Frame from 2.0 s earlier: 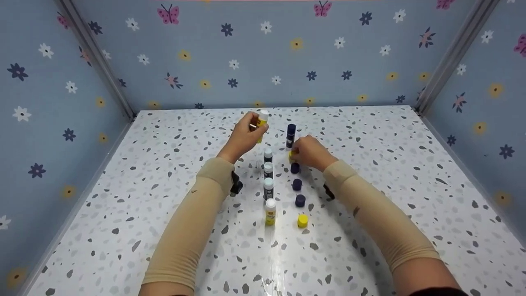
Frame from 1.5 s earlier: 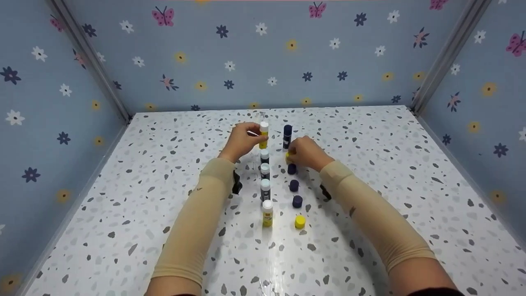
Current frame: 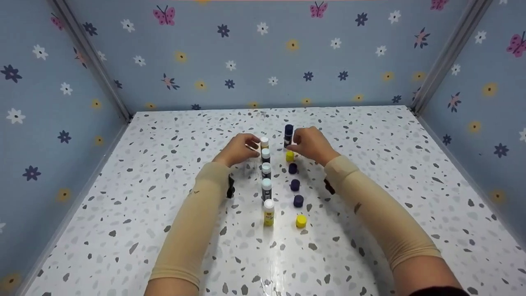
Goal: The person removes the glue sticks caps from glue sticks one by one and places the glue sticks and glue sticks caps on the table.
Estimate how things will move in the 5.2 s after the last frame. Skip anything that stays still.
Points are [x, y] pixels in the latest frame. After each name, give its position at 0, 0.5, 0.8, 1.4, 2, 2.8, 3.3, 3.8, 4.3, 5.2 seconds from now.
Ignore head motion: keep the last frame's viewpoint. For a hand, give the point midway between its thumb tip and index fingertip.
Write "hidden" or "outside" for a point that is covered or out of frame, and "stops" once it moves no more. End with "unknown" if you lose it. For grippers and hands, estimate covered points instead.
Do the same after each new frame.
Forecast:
dark blue glue stick: [288, 140] [288, 140] [288, 140] [289, 137] [287, 129] [286, 135] [288, 141] [285, 143] [279, 143] [276, 147]
dark blue glue stick cap: [288, 129] [288, 129] [288, 129] [293, 130] [299, 126] [307, 132] [304, 139] [300, 140] [292, 144] [289, 147]
left hand: [254, 145] [245, 146] [241, 146] [234, 141] [234, 122] [274, 135] [274, 135] [271, 137] [265, 138] [263, 143]
right hand: [285, 142] [281, 126] [278, 127] [282, 130] [289, 124] [296, 130] [292, 137] [287, 139] [284, 141] [279, 146]

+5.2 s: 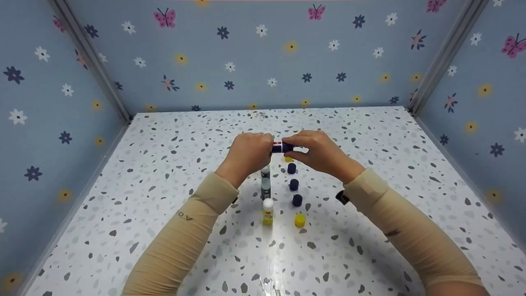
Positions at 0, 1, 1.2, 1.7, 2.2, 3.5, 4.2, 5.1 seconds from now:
dark blue glue stick: [275, 147] [254, 142] [254, 142] [254, 141] [250, 137] [243, 131] [245, 128] [249, 127]
dark blue glue stick cap: [288, 147] [302, 143] [299, 144] [297, 139] [295, 129] [289, 143] stops
left hand: [262, 143] [242, 142] [240, 142] [242, 141] [244, 140] [244, 132] [242, 128] [248, 126]
right hand: [278, 146] [290, 142] [289, 142] [287, 137] [287, 125] [282, 140] [281, 142] [287, 139]

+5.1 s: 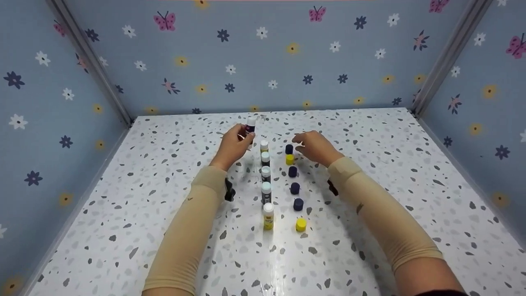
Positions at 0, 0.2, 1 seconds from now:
dark blue glue stick: [250, 130] [252, 133] [257, 140]
left hand: [248, 129] [250, 132] [255, 138]
right hand: [288, 142] [290, 143] [299, 145]

